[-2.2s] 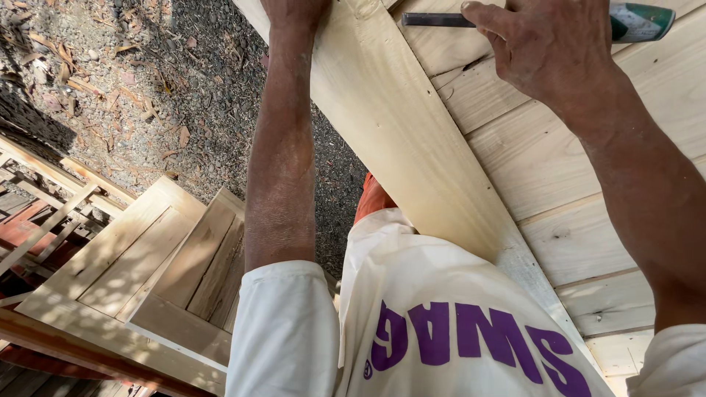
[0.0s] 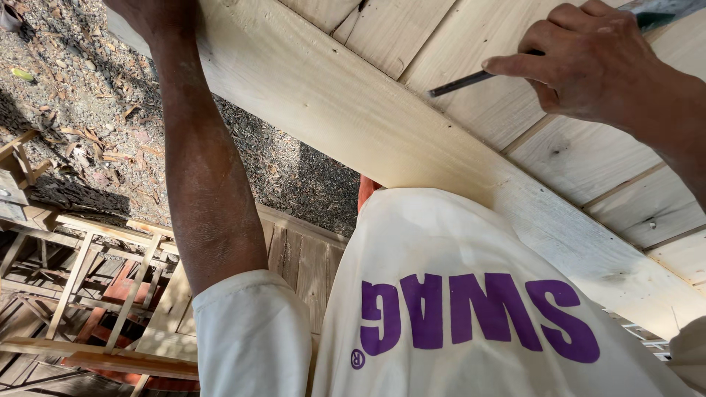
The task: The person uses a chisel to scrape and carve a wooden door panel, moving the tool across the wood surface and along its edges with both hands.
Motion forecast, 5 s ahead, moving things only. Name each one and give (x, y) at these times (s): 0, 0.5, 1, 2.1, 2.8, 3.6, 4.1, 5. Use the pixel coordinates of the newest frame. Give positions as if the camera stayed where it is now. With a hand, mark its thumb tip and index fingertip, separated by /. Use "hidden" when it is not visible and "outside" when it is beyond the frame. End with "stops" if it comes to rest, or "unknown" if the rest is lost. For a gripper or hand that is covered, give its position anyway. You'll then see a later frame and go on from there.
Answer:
green-handled chisel: (469, 79) (433, 70) (433, 67) (575, 177) (529, 146) (514, 140) (514, 139) (510, 135)
right hand: (526, 79)/(498, 69) (482, 60)/(462, 62) (495, 57)/(463, 56) (632, 187)/(597, 164) (573, 150)/(548, 138) (536, 137)/(532, 129) (541, 127)/(545, 129) (547, 116)/(539, 121)

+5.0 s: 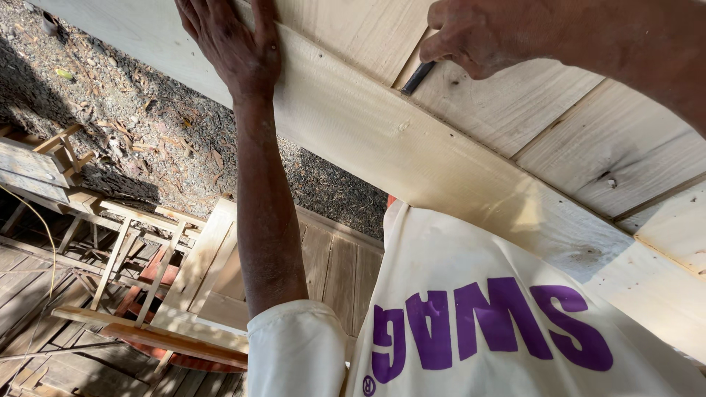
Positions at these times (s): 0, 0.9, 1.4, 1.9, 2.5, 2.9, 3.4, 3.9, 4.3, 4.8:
green-handled chisel: (420, 74) (426, 78) (433, 84) (539, 127) (474, 101) (464, 104) (522, 130) (581, 172) (547, 161) (634, 204)
left hand: outside outside (256, 11)/outside outside outside outside outside outside outside (451, 146)/(425, 93)
right hand: (459, 46)/(450, 53) (466, 58)/(459, 65) (494, 80)/(467, 69) (604, 127)/(560, 112) (518, 84)/(508, 81) (515, 93)/(503, 89) (591, 141)/(553, 117) (653, 183)/(609, 156) (603, 167)/(580, 152) (687, 211)/(666, 190)

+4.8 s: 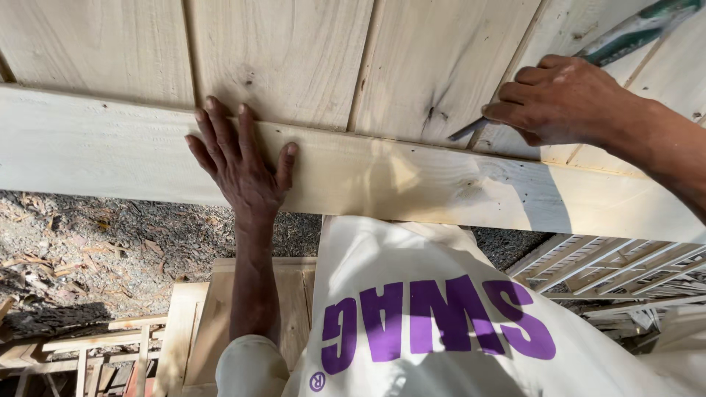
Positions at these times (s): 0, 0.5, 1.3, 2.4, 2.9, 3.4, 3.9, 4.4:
green-handled chisel: (472, 128) (529, 156) (526, 144) (575, 155) (673, 172) outside outside outside
left hand: (290, 142)/(238, 104) (406, 159)/(371, 128) (395, 154)/(360, 128) (519, 179)/(509, 148) (521, 170)/(506, 137) (604, 186)/(598, 159) stops
right hand: (511, 115)/(487, 105) (567, 154)/(542, 138) (575, 128)/(545, 129) (621, 146)/(593, 141) outside/(689, 161) outside outside outside

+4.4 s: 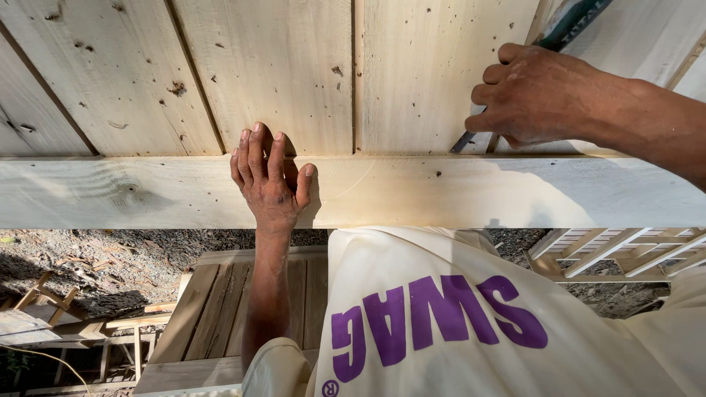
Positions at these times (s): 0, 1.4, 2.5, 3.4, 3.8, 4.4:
green-handled chisel: (464, 139) (421, 123) (379, 139) (504, 108) (544, 133) (625, 129)
left hand: (311, 165)/(281, 136) (314, 161)/(284, 134) (314, 167)/(283, 140) (309, 168)/(310, 154) (423, 204)/(429, 178) (519, 193)/(513, 176)
right hand: (515, 137)/(490, 125) (471, 108)/(455, 99) (414, 125)/(400, 115) (545, 86)/(529, 92) (585, 123)/(558, 116) (677, 115)/(657, 114)

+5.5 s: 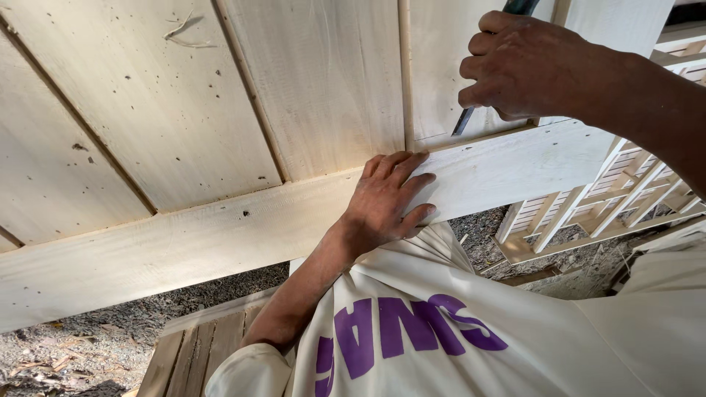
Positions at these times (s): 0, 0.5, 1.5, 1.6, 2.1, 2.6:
green-handled chisel: (464, 118) (448, 134) (438, 137) (446, 135) (490, 122) (435, 134)
left hand: (428, 209)/(429, 179) (371, 175)/(367, 155) (344, 157)/(321, 130) (345, 157)/(322, 130) (347, 159)/(325, 134) (345, 159)/(324, 135)
right hand: (503, 102)/(491, 101) (484, 123)/(469, 114) (466, 117)/(470, 111) (476, 112)/(478, 109) (532, 97)/(499, 97) (465, 107)/(445, 111)

